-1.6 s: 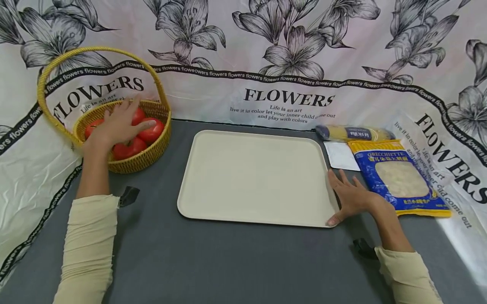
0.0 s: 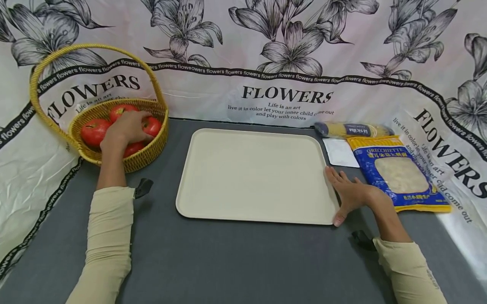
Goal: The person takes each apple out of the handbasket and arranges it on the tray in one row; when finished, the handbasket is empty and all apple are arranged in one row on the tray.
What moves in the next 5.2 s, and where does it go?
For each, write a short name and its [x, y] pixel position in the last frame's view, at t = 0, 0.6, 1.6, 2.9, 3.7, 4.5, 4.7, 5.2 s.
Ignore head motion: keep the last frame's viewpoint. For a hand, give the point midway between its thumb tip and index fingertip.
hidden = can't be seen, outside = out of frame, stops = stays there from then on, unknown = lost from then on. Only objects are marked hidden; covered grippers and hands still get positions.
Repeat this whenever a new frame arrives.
red apple: [150, 127] [148, 117] [173, 107] [289, 126] [303, 140] [314, 139] stops
left hand: [158, 127] [156, 114] [184, 105] [298, 126] [309, 137] [315, 142] [317, 139] [309, 125]

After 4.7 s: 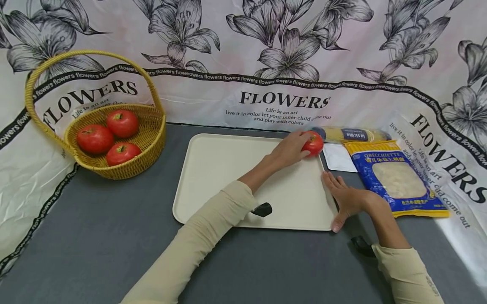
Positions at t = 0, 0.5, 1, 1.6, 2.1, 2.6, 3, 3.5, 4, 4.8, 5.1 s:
red apple: [123, 155] [123, 155] [123, 155] [123, 155] [123, 155] [123, 155] [123, 155] [119, 152] [119, 151] [119, 122] [136, 119]
left hand: [314, 144] [306, 130] [270, 126] [231, 112] [191, 114] [148, 125] [138, 145] [138, 150] [137, 149] [133, 113] [147, 111]

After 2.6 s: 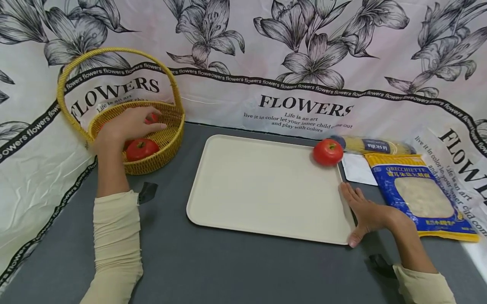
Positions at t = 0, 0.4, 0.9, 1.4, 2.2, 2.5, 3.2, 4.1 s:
red apple: [142, 150] [142, 150] [141, 149] [141, 148] [144, 120] [160, 117] [218, 125] [285, 142]
left hand: [169, 123] [158, 143] [157, 148] [156, 147] [156, 111] [170, 110] [222, 126] [289, 142]

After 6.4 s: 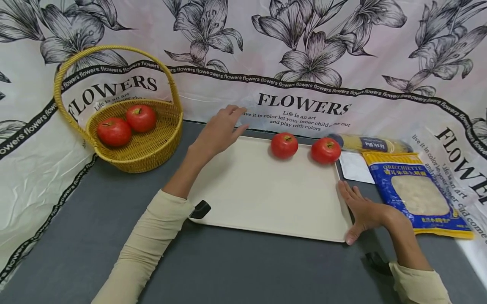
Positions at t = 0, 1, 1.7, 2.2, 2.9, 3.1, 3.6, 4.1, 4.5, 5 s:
red apple: [113, 133] [113, 133] [120, 135] [125, 137] [125, 128] [126, 115] [161, 99] [222, 117] [244, 132] [249, 140]
left hand: [250, 118] [176, 101] [136, 122] [137, 126] [134, 117] [134, 110] [171, 93] [230, 111] [252, 129] [259, 138]

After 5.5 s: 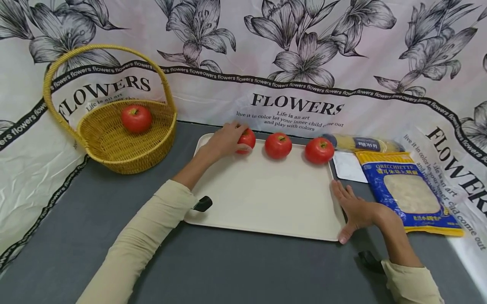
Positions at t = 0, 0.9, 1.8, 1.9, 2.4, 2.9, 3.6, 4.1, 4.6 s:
red apple: [136, 119] [136, 119] [136, 119] [136, 119] [136, 119] [135, 121] [137, 120] [145, 113] [171, 118]
left hand: [254, 138] [243, 136] [189, 106] [180, 99] [149, 103] [147, 114] [146, 119] [153, 108] [179, 109]

